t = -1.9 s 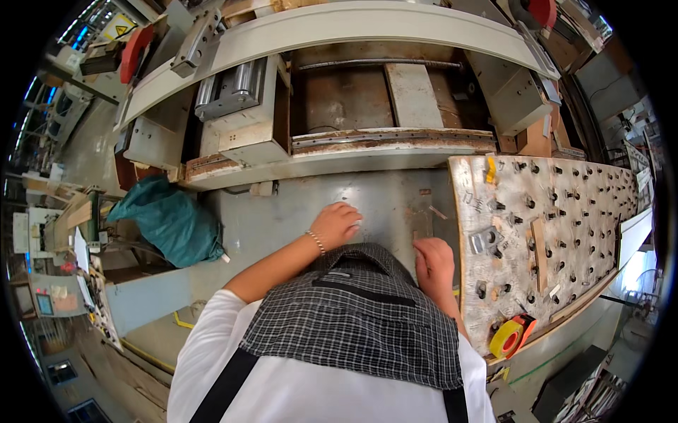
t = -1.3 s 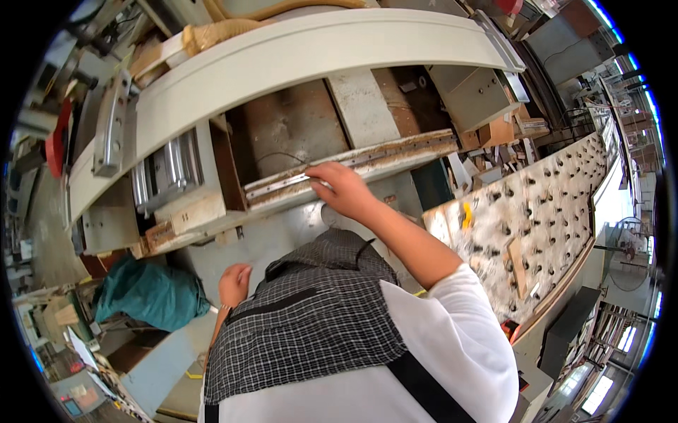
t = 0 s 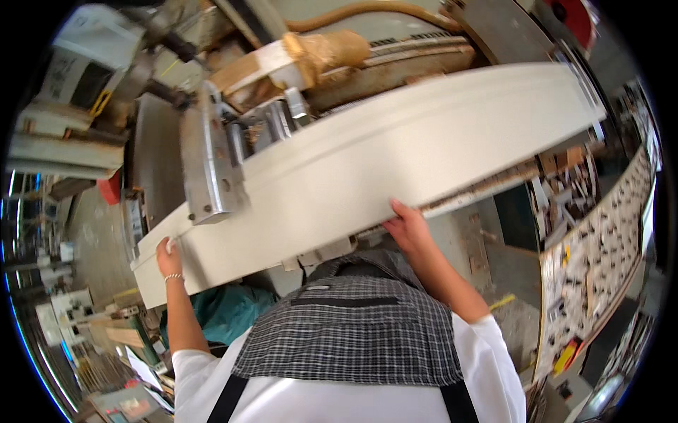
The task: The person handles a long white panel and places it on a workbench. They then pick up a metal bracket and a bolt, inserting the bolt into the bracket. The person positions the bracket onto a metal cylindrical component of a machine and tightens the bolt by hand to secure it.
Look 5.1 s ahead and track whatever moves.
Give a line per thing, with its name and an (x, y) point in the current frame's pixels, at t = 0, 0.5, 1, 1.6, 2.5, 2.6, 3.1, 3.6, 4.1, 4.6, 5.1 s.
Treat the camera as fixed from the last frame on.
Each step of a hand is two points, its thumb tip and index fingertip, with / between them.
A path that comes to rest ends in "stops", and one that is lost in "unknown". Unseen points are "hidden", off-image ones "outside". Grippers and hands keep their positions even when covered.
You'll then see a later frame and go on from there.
long white panel: (339, 180) (306, 215) (334, 224) (316, 217) (518, 256) (534, 265) (566, 272) (591, 258) (576, 257) (585, 245) (591, 258)
left hand: (171, 243)/(166, 239) (188, 221)/(188, 231) (197, 219)/(198, 228) (195, 221)/(194, 231) (252, 303)/(247, 311) (267, 307)/(257, 313) (295, 280)/(280, 283) (414, 240)/(388, 247) (534, 239)/(526, 226) (464, 293)/(462, 282) (348, 283)/(347, 274)
right hand: (393, 201)/(388, 198) (416, 210)/(407, 209) (445, 192)/(429, 200) (437, 200)/(422, 201) (514, 272)/(500, 265) (522, 279)/(508, 272) (543, 291)/(532, 282) (523, 307)/(513, 317) (526, 311)/(537, 295) (555, 270)/(563, 257) (503, 253)/(509, 258)

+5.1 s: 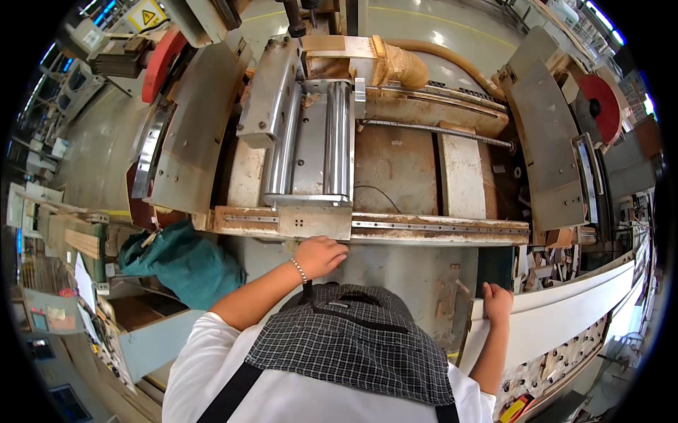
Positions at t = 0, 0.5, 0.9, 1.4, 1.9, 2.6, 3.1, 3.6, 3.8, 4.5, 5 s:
long white panel: (561, 315) (578, 198) stops
left hand: (345, 259)/(346, 251) (342, 166)/(343, 150) (336, 120)/(310, 120) (338, 115)/(320, 121) (339, 118)/(320, 119) (343, 113)/(321, 121) (342, 109)/(323, 122) (335, 90)/(330, 79) (329, 77)/(326, 73) unknown
right hand: (485, 285)/(489, 293) (460, 199)/(462, 195) (413, 158)/(410, 154) (342, 148)/(343, 154) (345, 148)/(341, 147) (344, 143)/(344, 143) (345, 143)/(342, 135) (380, 159)/(376, 146) (390, 171)/(387, 159) (405, 177)/(404, 169) (404, 176)/(402, 169)

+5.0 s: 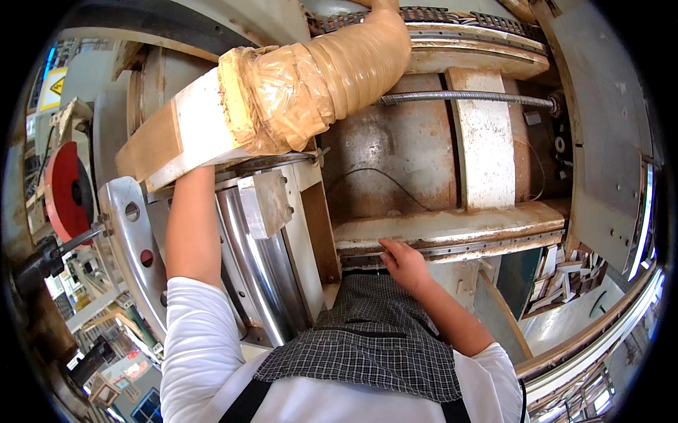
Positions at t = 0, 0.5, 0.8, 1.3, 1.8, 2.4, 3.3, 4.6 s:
threaded bolt with washer: hidden hidden hidden hidden (200, 216) (255, 368) outside outside

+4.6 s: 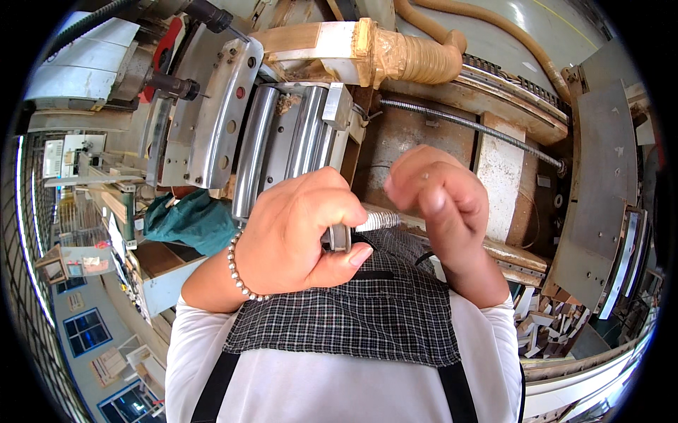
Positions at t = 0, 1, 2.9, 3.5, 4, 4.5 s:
threaded bolt with washer: (358, 227) (369, 243) (357, 224) (288, 303) (343, 390) outside
left hand: (366, 253)/(357, 211) (355, 262)/(360, 255) (333, 186)/(363, 227) (262, 300)/(300, 300) (319, 396)/(351, 377) outside
right hand: (405, 207)/(404, 201) (381, 256)/(380, 229) (368, 239)/(373, 206) (294, 312)/(292, 294) (344, 398)/(367, 389) outside

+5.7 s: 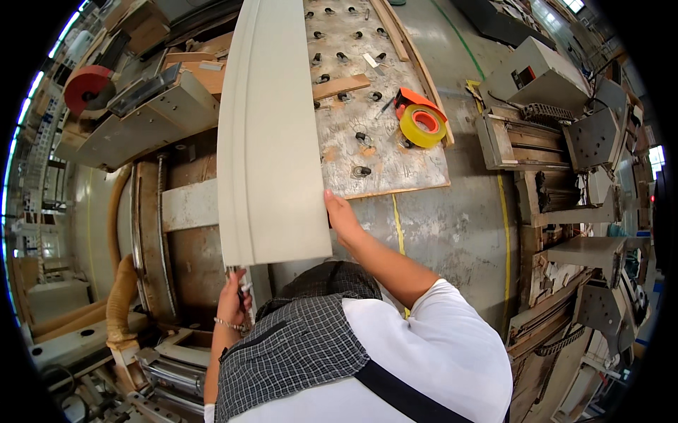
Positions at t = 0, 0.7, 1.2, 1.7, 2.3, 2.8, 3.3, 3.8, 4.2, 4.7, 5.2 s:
long white panel: (270, 85) (299, 90) (275, 104) (234, 112) (245, 107) (278, 87) (90, 146) stops
metal bracket block with round hole: hidden hidden hidden (305, 175) (317, 172) (342, 139) (218, 274) (163, 374) (149, 355) (162, 370) (193, 411)
threaded bolt with washer: (243, 286) (284, 284) (294, 268) (210, 262) (225, 259) (272, 245) (236, 295) (180, 398) (167, 374) (176, 377) (208, 417)
left hand: (230, 273)/(246, 273) (279, 265)/(288, 259) (280, 250)/(295, 266) (196, 243)/(212, 249) (216, 238)/(228, 254) (264, 226)/(275, 240) (222, 277)/(241, 272) (165, 399)/(167, 374) (153, 371)/(155, 356) (166, 374)/(171, 369) (198, 417)/(202, 411)
right hand: (326, 194)/(314, 200) (398, 196)/(383, 200) (369, 209)/(354, 217) (268, 225)/(264, 232) (320, 185)/(334, 172) (371, 141)/(335, 135) (231, 266)/(215, 270) (179, 362)/(159, 376) (160, 343)/(139, 349) (148, 327)/(137, 333) (149, 228)/(142, 219)

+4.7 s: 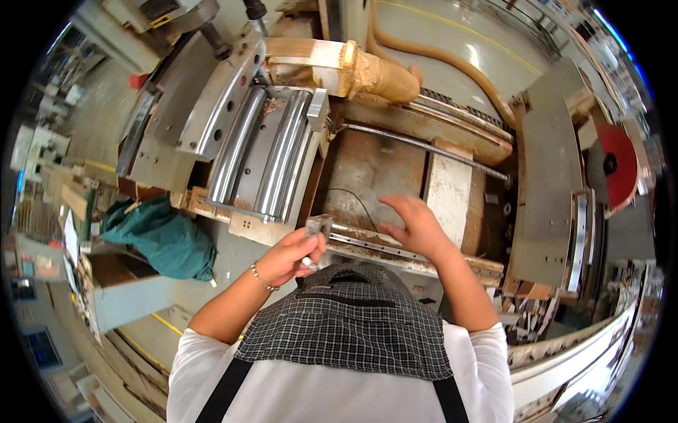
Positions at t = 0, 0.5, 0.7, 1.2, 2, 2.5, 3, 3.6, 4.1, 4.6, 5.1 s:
metal bracket block with round hole: (318, 227) (236, 232) (242, 233) (258, 239) (289, 273) (288, 258) (288, 249) (305, 224) (327, 199) (337, 157) (360, 142)
threaded bolt with washer: (307, 262) (229, 266) (234, 265) (282, 264) (320, 294) (321, 279) (320, 271) (334, 251) (352, 224) (355, 183) (367, 158)
wooden dust hood with taped hose: (321, 63) (321, 63) (321, 63) (315, 58) (317, 58) (316, 58) (316, 65) (326, 73) (321, 87) (388, 131) (431, 188)
left hand: (312, 237)/(319, 248) (225, 239)/(238, 250) (230, 238)/(242, 248) (254, 256)/(271, 253) (289, 291)/(306, 287) (291, 277)/(308, 273) (289, 268)/(307, 264) (302, 248)/(320, 247) (324, 215)/(340, 218) (331, 169)/(346, 181) (349, 144)/(362, 159)
right hand: (387, 226)/(385, 198) (476, 223)/(487, 211) (465, 217)/(474, 205) (322, 93)/(321, 91) (319, 88)/(319, 86) (324, 83)/(324, 82) (321, 70)/(305, 59) (366, 63)/(361, 78) (364, 71)/(363, 95) (421, 106)/(425, 128) (451, 159)/(458, 175)

